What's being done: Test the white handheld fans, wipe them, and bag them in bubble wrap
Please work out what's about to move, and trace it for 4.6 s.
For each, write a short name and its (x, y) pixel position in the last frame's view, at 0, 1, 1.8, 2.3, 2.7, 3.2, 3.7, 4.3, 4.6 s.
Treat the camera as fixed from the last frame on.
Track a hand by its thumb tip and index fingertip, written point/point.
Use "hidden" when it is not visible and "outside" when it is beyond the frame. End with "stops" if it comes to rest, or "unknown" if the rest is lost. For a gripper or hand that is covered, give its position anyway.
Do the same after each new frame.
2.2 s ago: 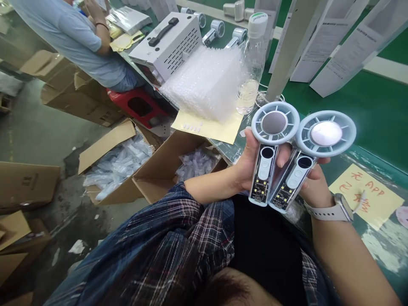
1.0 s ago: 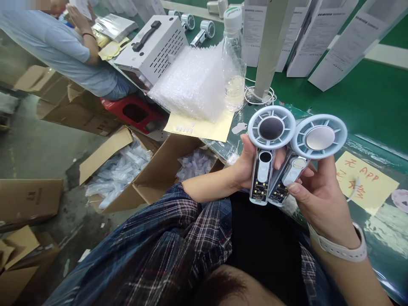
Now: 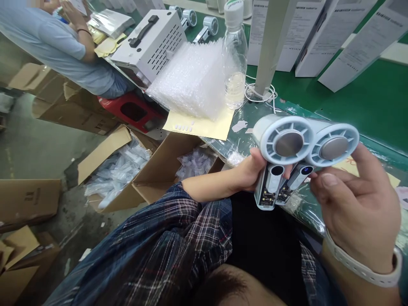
pale blue-white handheld fan: (278, 160) (287, 166) (286, 163) (280, 166) (271, 150) (268, 147) (265, 151) (246, 151) (247, 152)
pale blue-white handheld fan: (316, 160) (328, 169) (320, 161) (317, 165) (311, 159) (308, 155) (304, 153) (275, 154) (272, 151)
left hand: (248, 151)/(281, 177) (261, 165)/(283, 186) (263, 167)/(283, 180) (253, 164)/(278, 182) (242, 123)/(273, 165) (243, 126)/(278, 163) (230, 135)/(273, 166) (217, 133)/(253, 164) (223, 138)/(255, 165)
right hand: (312, 170)/(333, 138) (301, 175)/(322, 173) (306, 173)/(321, 170) (311, 172)/(316, 186) (347, 205)/(352, 212) unknown

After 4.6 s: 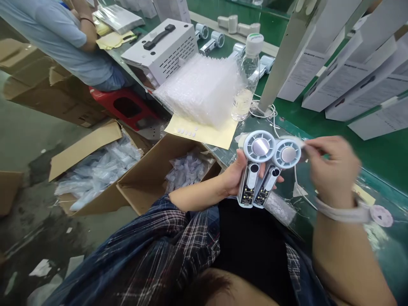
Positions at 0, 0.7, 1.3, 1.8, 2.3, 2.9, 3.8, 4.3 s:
pale blue-white handheld fan: (254, 166) (279, 183) (257, 166) (296, 171) (277, 189) (216, 152) (313, 175) (355, 209)
pale blue-white handheld fan: (278, 167) (296, 194) (286, 177) (337, 177) (301, 194) (233, 149) (357, 182) outside
white wiping cloth: (298, 143) (313, 178) (311, 126) (295, 132) (281, 138) stops
small flat metal blade: hidden (264, 146) (264, 146) (264, 146) (264, 146) (254, 146) (371, 210) outside
left hand: (235, 150)/(258, 178) (265, 168)/(275, 198) (238, 141)/(261, 180) (300, 181)/(301, 178) (264, 172)/(279, 192) (198, 145)/(224, 158) (303, 164)/(312, 190) (360, 206)/(340, 220)
right hand: (299, 148)/(295, 152) (299, 196)/(293, 159) (321, 128)/(299, 114) (301, 210)/(313, 180) (289, 205)/(294, 191) (257, 147)/(259, 147) (347, 209)/(335, 205) (375, 235)/(354, 227)

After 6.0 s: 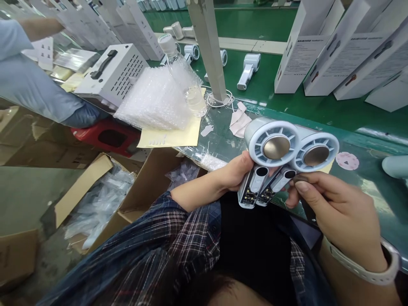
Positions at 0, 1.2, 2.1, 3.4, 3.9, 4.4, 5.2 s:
pale blue-white handheld fan: (263, 162) (228, 142) (210, 138) hidden (239, 130) (237, 126) (255, 148)
pale blue-white handheld fan: (298, 167) (243, 138) (186, 125) (236, 98) (262, 54) (281, 22) (281, 22)
pale blue-white handheld fan: (249, 70) (249, 70) (249, 70) (249, 70) (249, 70) (249, 70) (286, 154)
small flat metal blade: (300, 179) (271, 167) hidden hidden (216, 126) stops
left hand: (237, 150)/(269, 176) (207, 129)/(236, 151) (191, 139)/(225, 140) unknown
right hand: (295, 180)/(291, 194) (273, 152)/(274, 162) (220, 120)/(232, 129) (251, 126)/(249, 122) unknown

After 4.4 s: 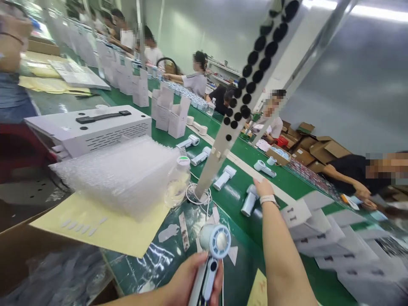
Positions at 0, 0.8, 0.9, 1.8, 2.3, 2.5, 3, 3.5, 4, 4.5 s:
pale blue-white handheld fan: (212, 259) outside outside (223, 298) outside outside outside outside outside outside
pale blue-white handheld fan: (250, 200) outside outside outside outside outside outside outside outside outside
white charging cable: (223, 285) hidden hidden outside outside outside hidden hidden hidden hidden
left hand: (210, 249)/(217, 284) outside outside (213, 291)/(230, 303) outside outside outside unknown
right hand: (250, 180)/(256, 178) outside/(284, 297) outside/(285, 299) outside outside outside outside outside outside outside

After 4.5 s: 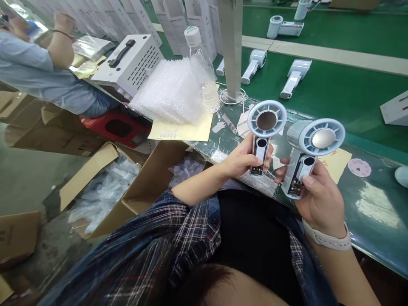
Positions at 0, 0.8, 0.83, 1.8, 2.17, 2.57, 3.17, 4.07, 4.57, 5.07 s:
pale blue-white handheld fan: (263, 136) (260, 135) (260, 137) (263, 135) (268, 141) (272, 140) (249, 137) (327, 170) (307, 163) (299, 161)
pale blue-white handheld fan: (307, 153) (302, 156) (300, 157) (310, 153) (315, 156) (353, 165) (353, 155) (343, 169) (326, 163) (325, 162)
left hand: (271, 164)/(266, 140) (274, 152)/(265, 140) (274, 154)/(265, 141) (277, 152)/(265, 141) (271, 146)/(267, 141) (273, 152)/(281, 139) (260, 150)/(248, 141) (294, 144)/(297, 158) (299, 152)/(293, 159) (297, 154)/(294, 163)
right hand: (300, 172)/(296, 160) (296, 169)/(294, 163) (295, 169)/(293, 163) (318, 163)/(298, 157) (320, 159)/(300, 157) (306, 162)/(325, 159) (354, 164)/(331, 155) (371, 174)/(329, 171) (310, 193)/(306, 159) (304, 191)/(305, 160)

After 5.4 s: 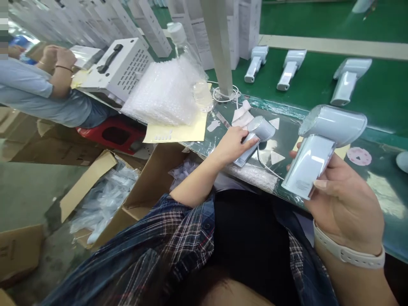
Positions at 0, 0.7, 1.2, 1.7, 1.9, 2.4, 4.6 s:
pale blue-white handheld fan: (255, 138) (238, 131) (238, 131) (238, 131) (238, 131) (238, 131) (258, 122)
pale blue-white handheld fan: (322, 146) (283, 133) (278, 135) (282, 144) (283, 147) (281, 154) hidden
clear bubble wrap bag: hidden hidden hidden (159, 96) (165, 98) (220, 121) hidden
left hand: (261, 137)/(249, 140) (172, 137)/(176, 134) (242, 151)/(236, 154) (201, 108)/(196, 99) (178, 110)/(169, 99) (244, 134)/(239, 128) (271, 136)/(269, 132)
right hand: (308, 179)/(306, 147) (271, 156)/(274, 134) (265, 159)/(269, 132) (267, 163)/(270, 145) (269, 167)/(272, 149) (271, 162)/(272, 153) unknown

